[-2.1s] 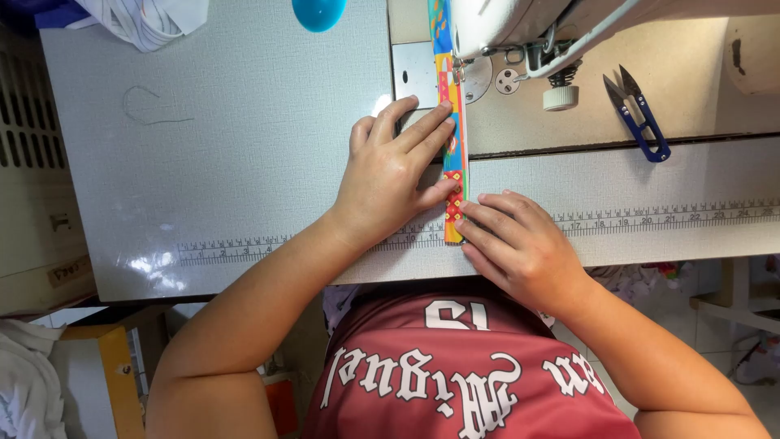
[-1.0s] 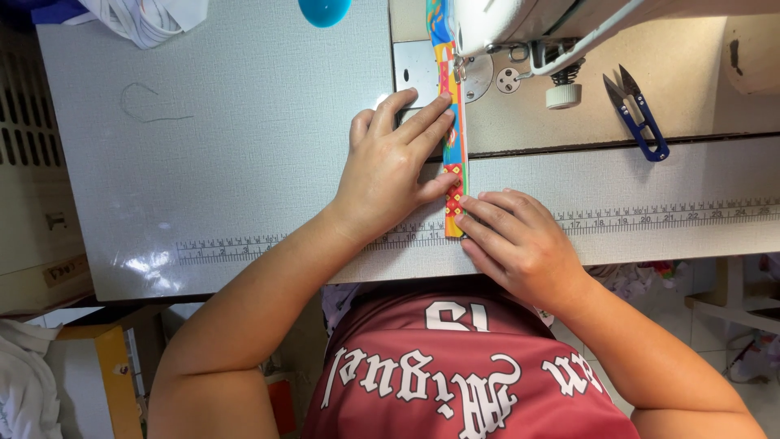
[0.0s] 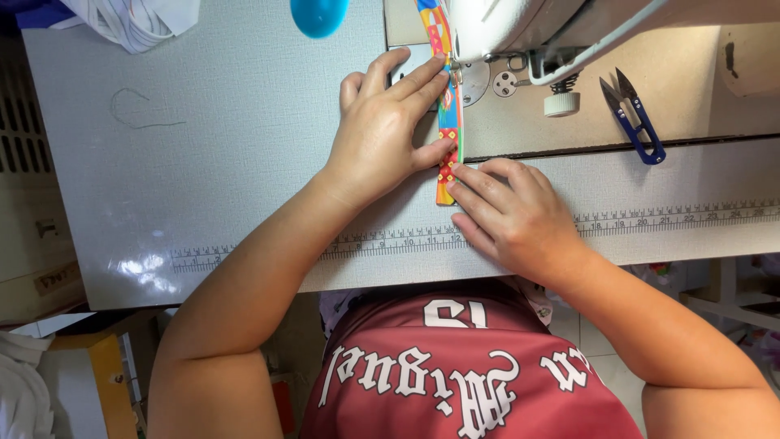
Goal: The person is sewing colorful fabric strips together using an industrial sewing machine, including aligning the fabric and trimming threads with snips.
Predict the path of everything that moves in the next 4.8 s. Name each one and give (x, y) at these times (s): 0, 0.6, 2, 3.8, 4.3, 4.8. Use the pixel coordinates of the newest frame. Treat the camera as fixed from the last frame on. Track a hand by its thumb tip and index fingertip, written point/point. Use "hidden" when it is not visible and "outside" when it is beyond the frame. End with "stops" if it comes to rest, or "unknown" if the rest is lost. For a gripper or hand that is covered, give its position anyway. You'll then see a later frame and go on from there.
sewn multicolored fabric strip: (448, 107) (444, 88) (440, 51) (444, 48) (422, 55) (422, 78)
left hand: (449, 143)/(446, 75) (444, 119)/(441, 46) (438, 54)/outside (442, 43)/(454, 22) (416, 37)/(422, 33) (417, 76)/(422, 58)
right hand: (452, 210)/(452, 184) (454, 191)/(453, 164) (452, 164)/(458, 111) unknown

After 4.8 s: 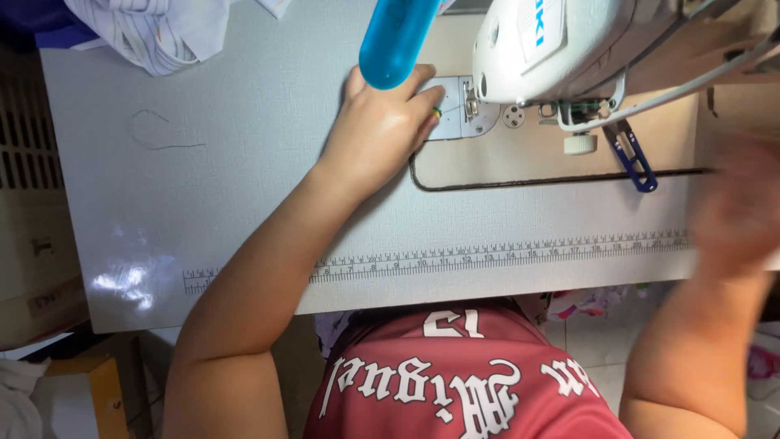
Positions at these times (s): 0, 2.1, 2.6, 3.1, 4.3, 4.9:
sewn multicolored fabric strip: (436, 113) hidden (370, 110) (371, 76) (335, 123) (331, 99)
blue thread snips: (631, 156) (631, 156) (631, 156) (631, 156) (366, 172) (358, 168)
left hand: (431, 112)/(436, 96) (390, 134)/(379, 135) (379, 171)/(367, 180) (353, 129)/(355, 131) (345, 127)/(347, 125) (357, 135)/(342, 133)

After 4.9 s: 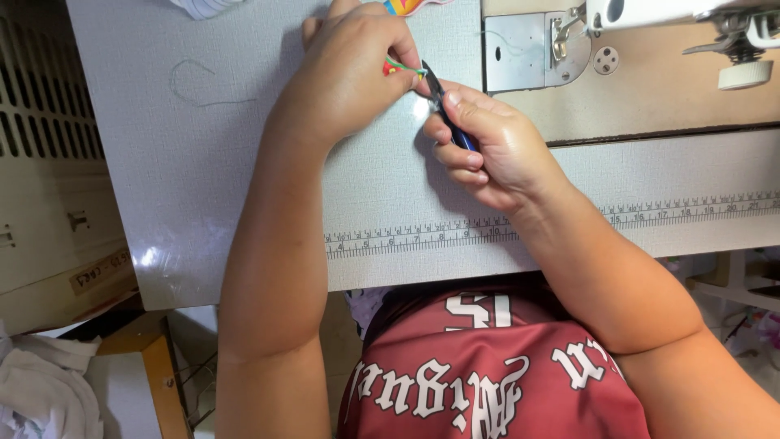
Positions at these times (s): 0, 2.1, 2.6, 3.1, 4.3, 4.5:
sewn multicolored fabric strip: (400, 37) (601, 180) (525, 167) (529, 183) (524, 188) (531, 185)
blue thread snips: (447, 112) hidden (425, 173) (301, 155) (291, 165) (295, 160)
left hand: (426, 81)/(411, 77) (318, 173)/(336, 140) (275, 162)/(273, 153) (260, 158)/(263, 163) (257, 161)/(265, 168) (252, 157)/(258, 159)

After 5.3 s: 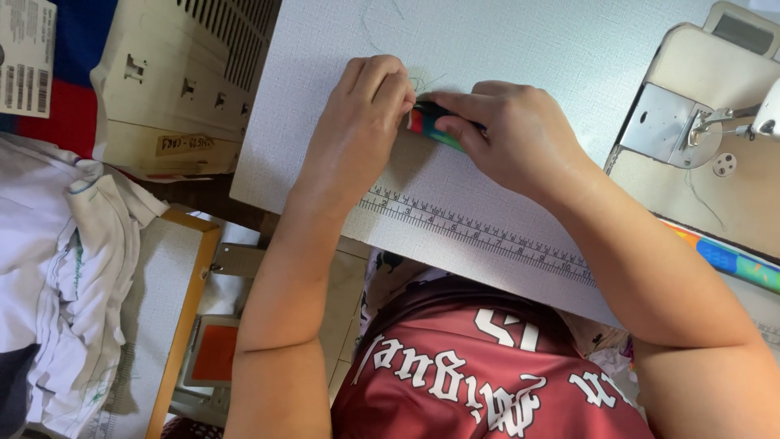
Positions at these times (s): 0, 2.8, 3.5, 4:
blue thread snips: (435, 110) hidden outside outside
left hand: (391, 97)/(405, 108) (535, 262)/(569, 243) (612, 279)/(655, 276) (635, 282)/(678, 281)
right hand: (442, 121)/(426, 94) outside outside outside

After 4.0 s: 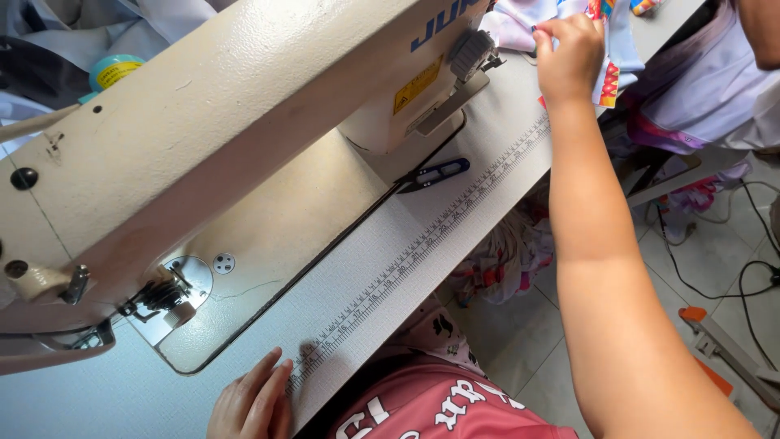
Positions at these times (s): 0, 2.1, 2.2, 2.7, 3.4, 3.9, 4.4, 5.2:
colorful fabric strip with white backing: (585, 24) (383, 361) (378, 379) outside outside (256, 354) (229, 392) (293, 377)
left hand: (279, 389)/(286, 363) outside outside outside outside/(179, 435) (196, 417)/(143, 385) (189, 397)/(144, 377) (262, 334)/(230, 298)
right hand: (539, 31)/(540, 24) (600, 220)/(599, 217) (576, 222)/(579, 218) outside outside/(235, 438) (266, 337)/(263, 346) (264, 366)/(257, 360) (304, 370)/(292, 357)

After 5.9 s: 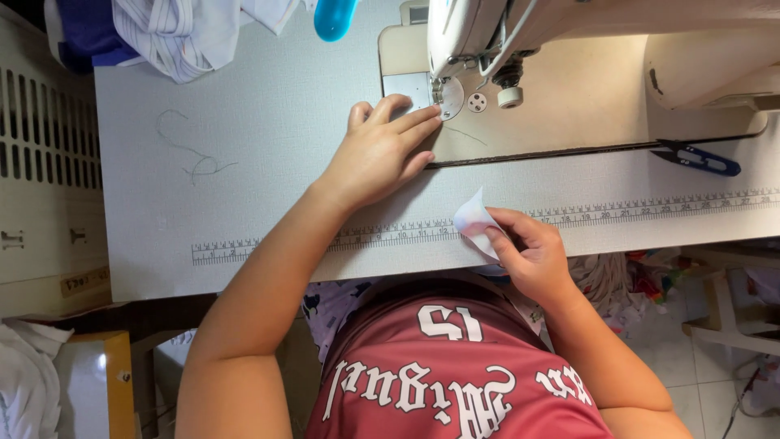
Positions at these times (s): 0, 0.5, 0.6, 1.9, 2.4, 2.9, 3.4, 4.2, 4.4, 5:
colorful fabric strip with white backing: (478, 224) (473, 225) (474, 227) (476, 228) (478, 226) (477, 225) (477, 226) (441, 244) (442, 244) (451, 226)
left hand: (430, 155)/(438, 121) (405, 125)/(413, 84) (401, 125)/(412, 79) (375, 106)/(354, 52) (362, 110)/(358, 73) (352, 110)/(343, 68) (353, 111)/(345, 68) (439, 234)/(438, 228) (424, 232)/(420, 229) (388, 221)/(401, 214)
right hand: (489, 228)/(481, 213) (486, 232)/(479, 214) (486, 232)/(480, 214) (484, 234)/(477, 212) (486, 232)/(480, 211) (485, 232)/(478, 210) (486, 232)/(479, 210) (464, 250)/(451, 228) (475, 248)/(463, 236) (510, 241)/(488, 224)

